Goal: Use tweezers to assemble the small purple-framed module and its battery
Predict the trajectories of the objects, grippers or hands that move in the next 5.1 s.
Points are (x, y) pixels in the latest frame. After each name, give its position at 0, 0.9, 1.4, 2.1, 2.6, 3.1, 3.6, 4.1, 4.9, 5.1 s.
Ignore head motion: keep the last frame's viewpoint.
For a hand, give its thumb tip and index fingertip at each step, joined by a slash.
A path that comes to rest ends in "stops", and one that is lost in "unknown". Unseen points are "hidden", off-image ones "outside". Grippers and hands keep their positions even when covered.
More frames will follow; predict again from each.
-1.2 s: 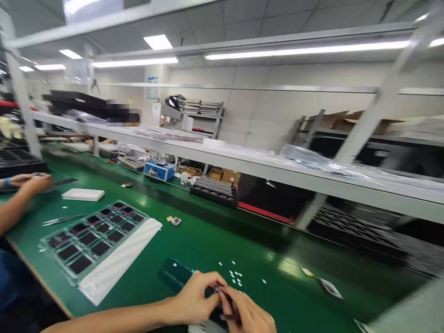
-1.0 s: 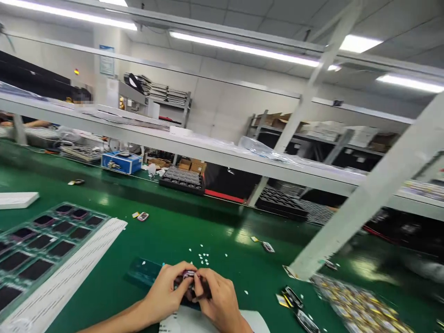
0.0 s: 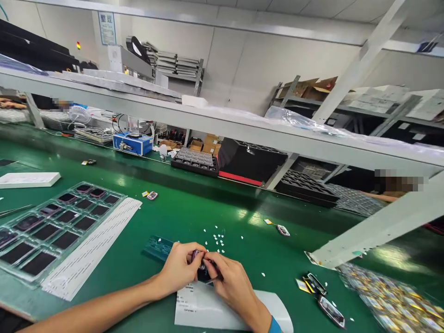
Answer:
metal tweezers: hidden hidden (226, 275) (227, 269) (222, 270) (218, 271) (216, 278) hidden hidden hidden
left hand: (207, 253)/(209, 259) (203, 248)/(207, 249) (212, 253)/(212, 258) (206, 251)/(208, 256) (207, 251)/(208, 255) (208, 249)/(207, 250) (208, 251)/(207, 250) (205, 255)/(204, 257) (211, 259)/(205, 257) (210, 262)/(205, 258)
right hand: (210, 259)/(202, 261) (212, 253)/(208, 253) (216, 254)/(209, 252) (211, 254)/(205, 251) (220, 246)/(213, 243) (218, 254)/(205, 244) (222, 259)/(206, 251) (219, 265)/(204, 247) (210, 252)/(205, 256) (210, 253)/(203, 253)

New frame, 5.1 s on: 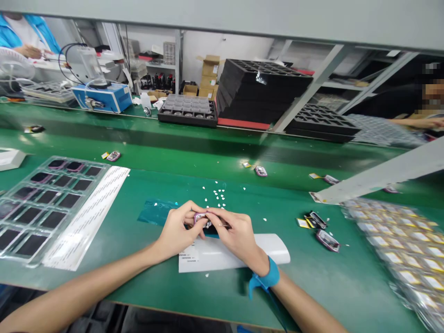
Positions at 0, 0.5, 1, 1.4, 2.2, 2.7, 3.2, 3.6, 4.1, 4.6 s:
purple-framed module with attached battery: (201, 220) (201, 218) (201, 220) (201, 220) (206, 226) (183, 262) (183, 259) (184, 258) (211, 229) (211, 231)
metal tweezers: hidden hidden hidden hidden hidden (221, 212) (212, 223) (216, 212) (231, 201) (230, 205)
left hand: (209, 221)/(204, 218) (207, 219)/(203, 216) (208, 220)/(203, 217) (209, 219)/(201, 217) (208, 227)/(207, 224) (180, 263)/(190, 258) (180, 261)/(189, 253) (179, 264)/(189, 257) (217, 234)/(222, 224) (216, 238)/(222, 227)
right hand: (209, 213)/(202, 213) (216, 218)/(205, 212) (217, 222)/(203, 215) (217, 222)/(202, 211) (222, 208)/(207, 221) (204, 215)/(204, 225) (196, 228)/(201, 247) (203, 213)/(204, 229) (225, 196)/(223, 212) (220, 203)/(217, 219)

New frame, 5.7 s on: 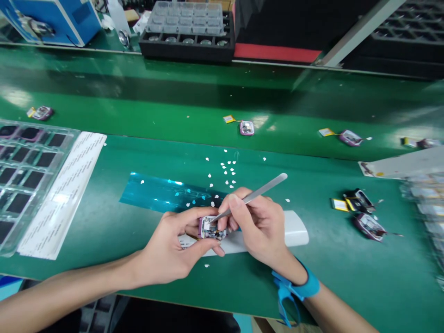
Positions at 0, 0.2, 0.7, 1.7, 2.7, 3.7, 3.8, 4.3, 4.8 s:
purple-framed module with attached battery: (212, 228) (212, 228) (208, 226) (189, 215) (201, 210) (183, 179) (182, 178) (183, 184) (186, 191)
metal tweezers: (249, 198) (250, 199) (250, 202) (230, 199) (242, 214) (250, 270) (244, 271) (238, 271) (226, 264)
left hand: (221, 242)/(227, 220) (221, 244)/(227, 220) (215, 235)/(224, 219) (193, 210)/(200, 217) (191, 208)/(200, 213) (185, 176)/(181, 182) (187, 178)/(180, 179) (188, 189)/(175, 193) (192, 197)/(178, 200)
right hand: (229, 196)/(221, 215) (229, 197)/(221, 215) (227, 203)/(219, 222) (209, 206)/(209, 214) (219, 205)/(205, 205) (221, 225)/(196, 218) (218, 229)/(193, 221) (213, 228)/(196, 220) (215, 231)/(198, 217)

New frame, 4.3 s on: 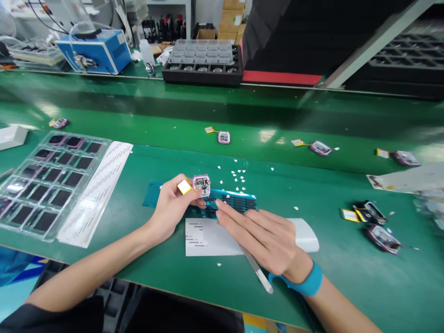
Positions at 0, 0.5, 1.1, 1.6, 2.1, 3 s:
purple-framed module with attached battery: (201, 186) (204, 192) (204, 193) (206, 189) (207, 189) (210, 194)
metal tweezers: (250, 260) (240, 256) (237, 256) (247, 252) (251, 248) (259, 252)
left hand: (206, 190)/(194, 193) (209, 197)/(197, 199) (209, 199)/(197, 200) (212, 193)/(203, 181) (213, 195)/(204, 182) (213, 200)/(207, 186)

